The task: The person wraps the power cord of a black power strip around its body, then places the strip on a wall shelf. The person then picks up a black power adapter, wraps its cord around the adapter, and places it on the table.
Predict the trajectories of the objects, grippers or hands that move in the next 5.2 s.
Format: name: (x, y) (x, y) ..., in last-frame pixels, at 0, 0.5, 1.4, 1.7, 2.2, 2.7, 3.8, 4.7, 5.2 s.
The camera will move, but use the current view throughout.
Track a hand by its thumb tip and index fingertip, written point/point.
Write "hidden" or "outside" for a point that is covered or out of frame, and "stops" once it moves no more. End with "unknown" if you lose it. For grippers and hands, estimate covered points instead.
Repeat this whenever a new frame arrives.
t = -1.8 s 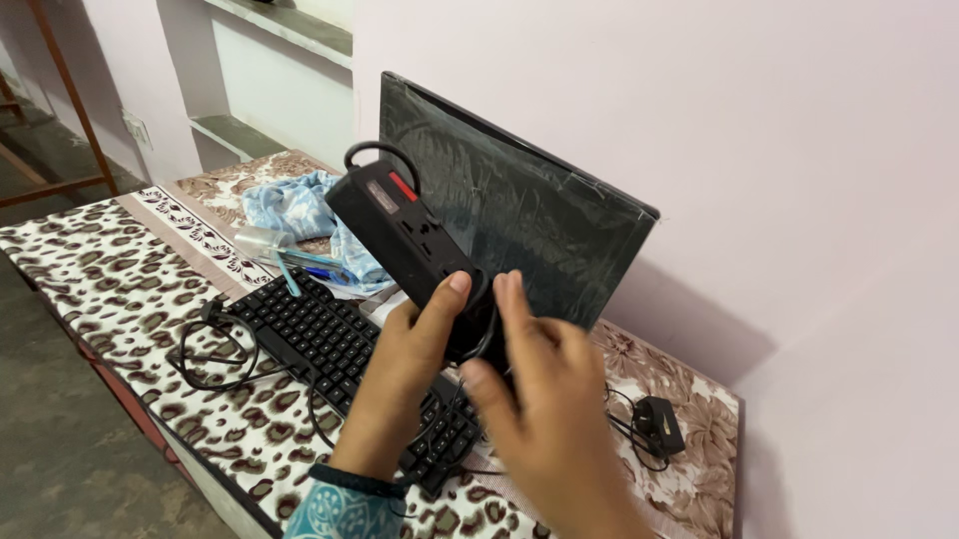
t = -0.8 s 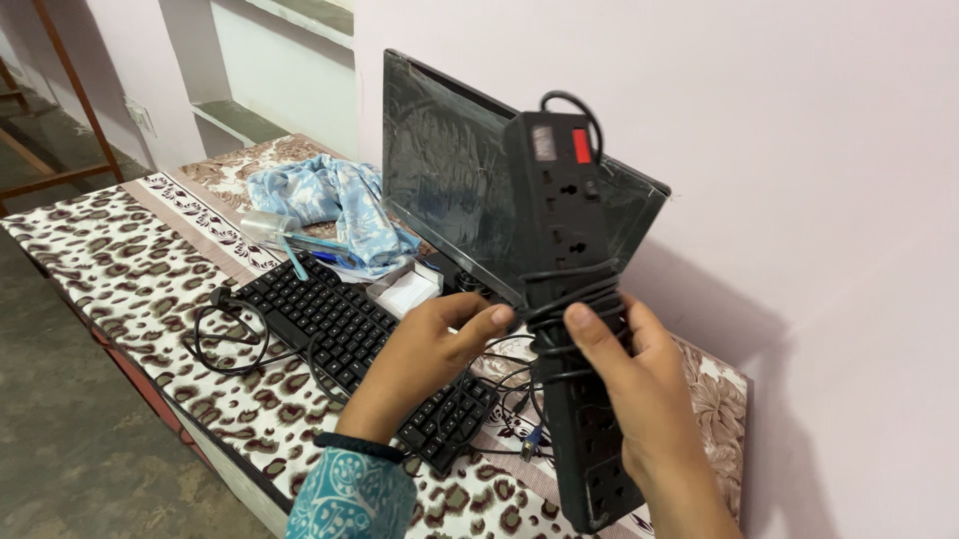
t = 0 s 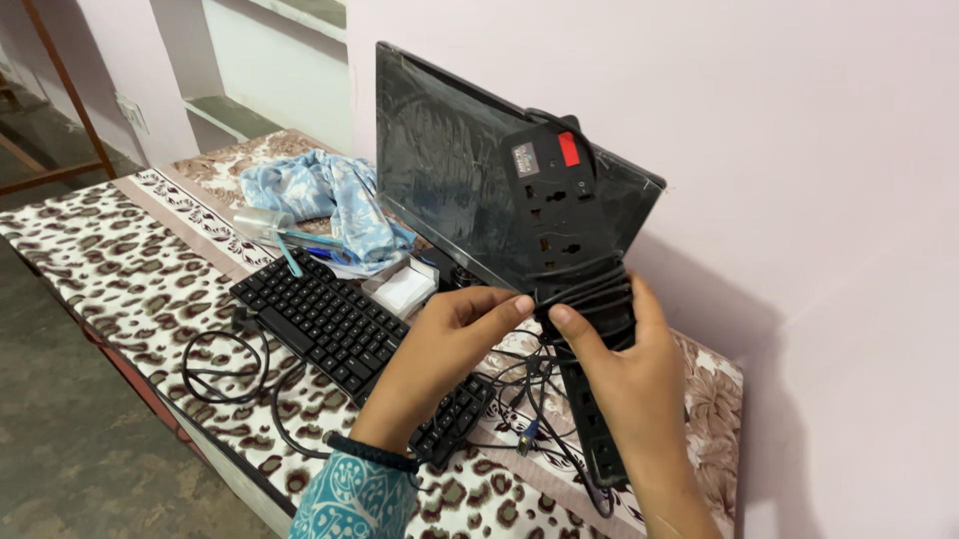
black power strip with cord: (584, 304) (559, 305) (476, 286) (517, 321) (539, 329) (626, 306) (578, 306) (509, 261) (508, 279)
left hand: (527, 302)/(530, 315) (537, 294)/(524, 337) (498, 263)/(508, 278) (513, 297)/(516, 289) (517, 304)/(517, 301) (484, 327)/(488, 327) (528, 305)/(520, 333) (504, 265)/(507, 290) (474, 258)/(493, 290)
right hand: (560, 309)/(591, 278) (525, 330)/(603, 270) (500, 338)/(513, 279) (552, 326)/(567, 276) (552, 326)/(543, 306) (627, 300)/(633, 281) (533, 334)/(631, 255) (512, 358)/(531, 260) (508, 356)/(582, 242)

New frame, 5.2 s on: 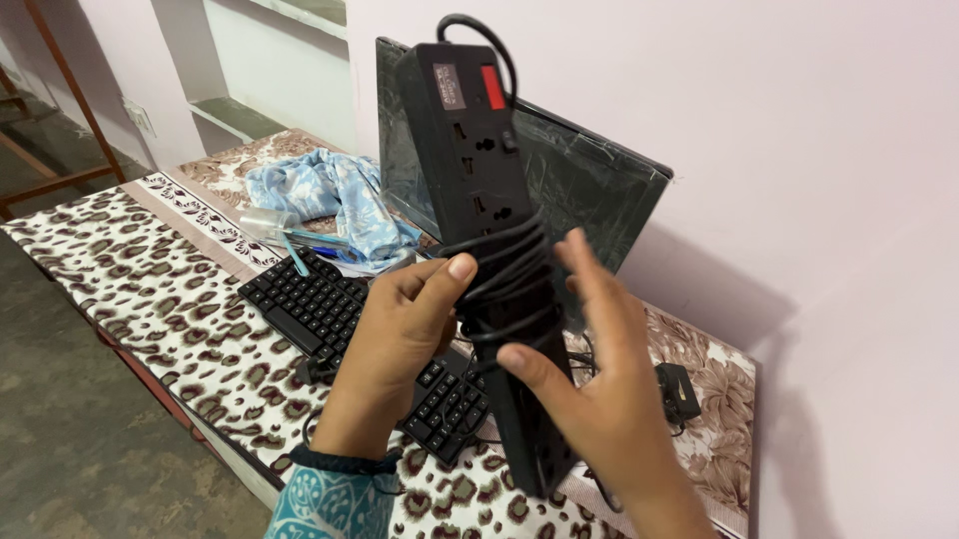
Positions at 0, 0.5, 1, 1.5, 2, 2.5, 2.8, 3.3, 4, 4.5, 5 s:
black power strip with cord: (502, 277) (562, 294) (605, 290) (587, 288) (572, 273) (528, 266) (500, 262) (494, 270) (511, 286) (566, 275) (634, 262)
left hand: (468, 257)/(488, 289) (506, 293)/(511, 303) (499, 321)/(491, 342) (520, 307)/(508, 326) (531, 279)/(509, 339) (528, 276)/(511, 318) (522, 269)/(517, 298) (500, 292)/(502, 288) (502, 331)/(509, 309) (510, 339)/(491, 315) (498, 304)/(509, 316)
right hand: (504, 354)/(575, 238) (550, 330)/(563, 278) (585, 309)/(606, 270) (550, 312)/(603, 260) (539, 312)/(632, 236) (504, 323)/(588, 233) (507, 329)/(549, 242) (512, 328)/(553, 236) (504, 356)/(542, 246) (543, 327)/(615, 225) (593, 296)/(687, 228)

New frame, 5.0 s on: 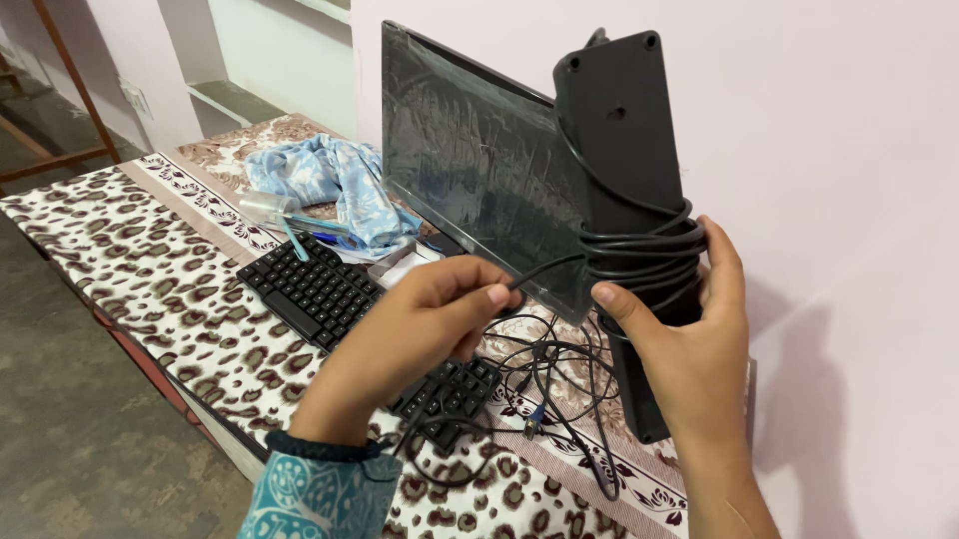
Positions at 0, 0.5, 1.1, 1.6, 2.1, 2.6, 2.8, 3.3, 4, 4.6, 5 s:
black power strip with cord: (641, 252) (603, 272) (567, 251) (507, 233) (488, 239) (559, 263) (579, 264) (680, 228) (740, 230) (745, 242) (677, 264)
left hand: (503, 291)/(514, 304) (545, 300)/(562, 308) (522, 274)/(545, 290) (511, 240)/(528, 263) (483, 248)/(491, 261) (543, 287)/(545, 289) (539, 309)/(531, 288) (427, 292)/(427, 282) (302, 265)/(319, 238) (139, 243)/(127, 215) (166, 292)/(143, 268)
right hand: (599, 285)/(696, 219) (558, 302)/(673, 235) (553, 309)/(629, 220) (520, 334)/(554, 237) (521, 314)/(599, 203) (538, 311)/(567, 244) (553, 316)/(594, 237) (641, 272)/(701, 202) (686, 282)/(761, 211) (697, 286)/(755, 215) (640, 305)/(725, 220)

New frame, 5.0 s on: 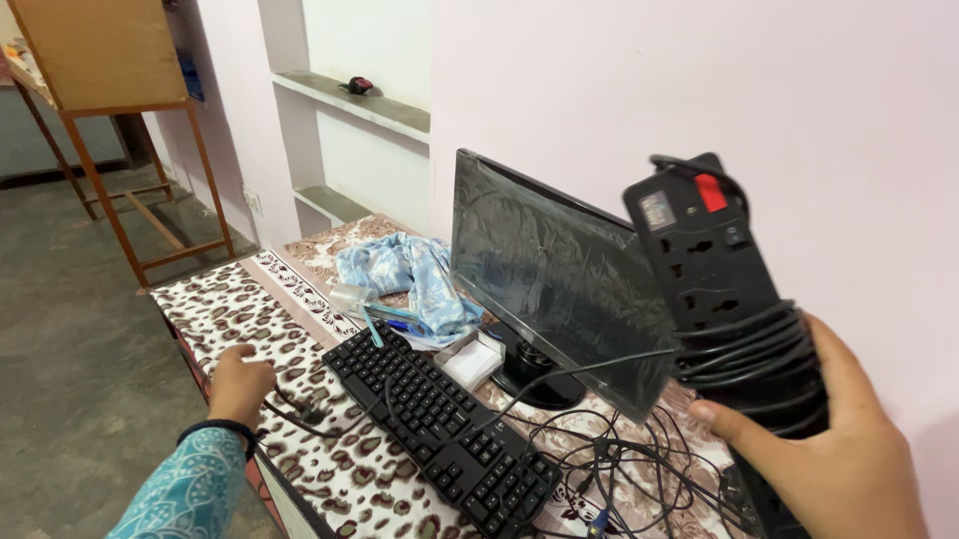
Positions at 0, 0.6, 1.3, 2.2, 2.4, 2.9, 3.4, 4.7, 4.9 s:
black power strip with cord: (745, 362) (707, 375) (707, 371) (676, 368) (655, 368) (575, 345) (572, 377) (666, 366) (655, 372)
left hand: (264, 369)/(248, 347) (354, 393)/(323, 367) (588, 393)/(576, 333) (614, 375)/(613, 405) (616, 378)/(595, 425) (590, 349)/(587, 356) (526, 365)/(582, 359) (538, 370)/(553, 369) (537, 368)/(553, 371)
right hand: (704, 408)/(788, 324) (665, 417)/(739, 328) (662, 427)/(735, 319) (623, 400)/(717, 331) (612, 422)/(714, 343) (562, 443)/(621, 340) (637, 410)/(638, 324) (667, 398)/(688, 352) (645, 400)/(670, 353)

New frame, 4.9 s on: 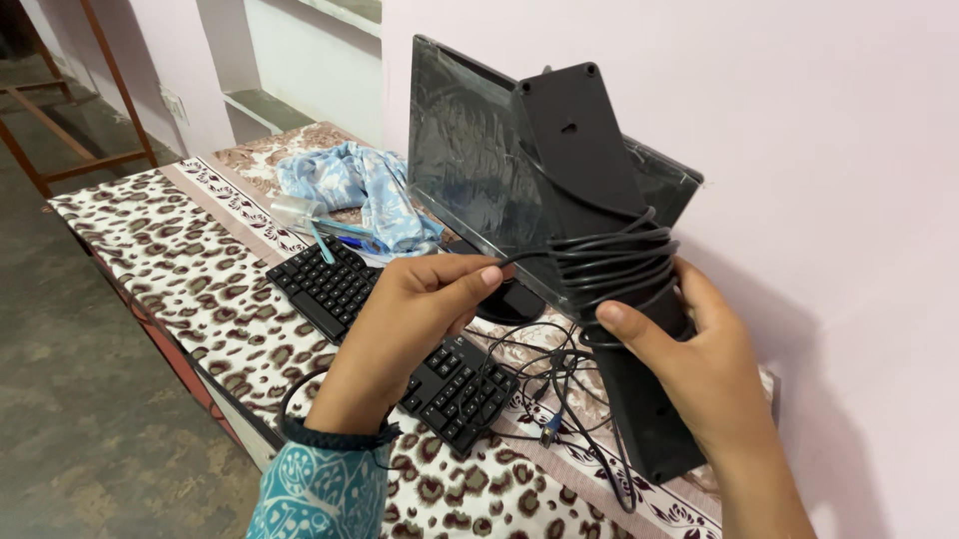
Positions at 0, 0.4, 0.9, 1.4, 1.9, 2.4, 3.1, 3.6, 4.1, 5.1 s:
black power strip with cord: (614, 277) (578, 283) (550, 274) (503, 260) (520, 266) (570, 279) (689, 239) (600, 272) (574, 282) (521, 262)
left hand: (493, 274)/(509, 279) (521, 270)/(510, 301) (535, 258)/(507, 315) (510, 254)/(516, 256) (493, 252)/(513, 225) (517, 238)/(558, 273) (523, 281)/(528, 272) (532, 290)/(531, 288) (520, 289)/(506, 313) (518, 261)/(524, 290)
right hand: (604, 304)/(630, 260) (544, 320)/(623, 261) (517, 338)/(614, 244) (489, 348)/(543, 255) (564, 324)/(579, 241) (606, 317)/(591, 283) (663, 291)/(703, 247) (565, 311)/(621, 259) (533, 340)/(627, 260) (534, 346)/(555, 261)

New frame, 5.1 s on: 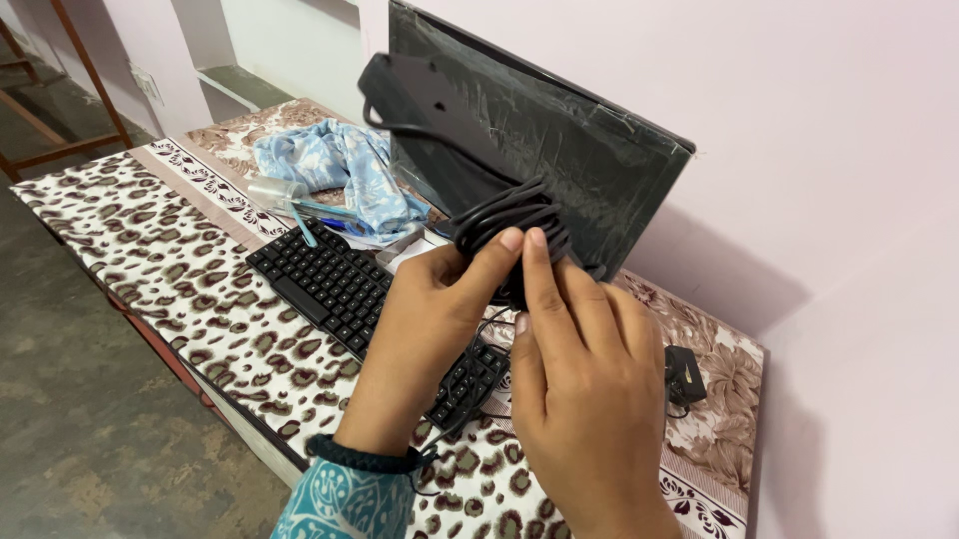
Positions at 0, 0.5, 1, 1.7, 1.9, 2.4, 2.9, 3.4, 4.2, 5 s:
black power strip with cord: (509, 240) (506, 243) (555, 261) (599, 248) (632, 249) (656, 244) (714, 233) (711, 236) (643, 249) (629, 227)
left hand: (507, 238)/(515, 269) (485, 233)/(491, 269) (534, 258)/(547, 260) (551, 287)/(530, 272) (493, 282)/(491, 271) (428, 260)/(440, 261) (323, 220)/(331, 224) (306, 255)/(319, 248) (328, 315)/(332, 310) (530, 253)/(537, 220)
right hand: (524, 327)/(545, 237) (576, 273)/(595, 230) (560, 297)/(560, 263) (592, 293)/(615, 248) (620, 281)/(641, 243) (642, 276)/(667, 242) (683, 264)/(716, 238) (679, 276)/(733, 239) (616, 293)/(684, 238) (616, 266)/(656, 216)

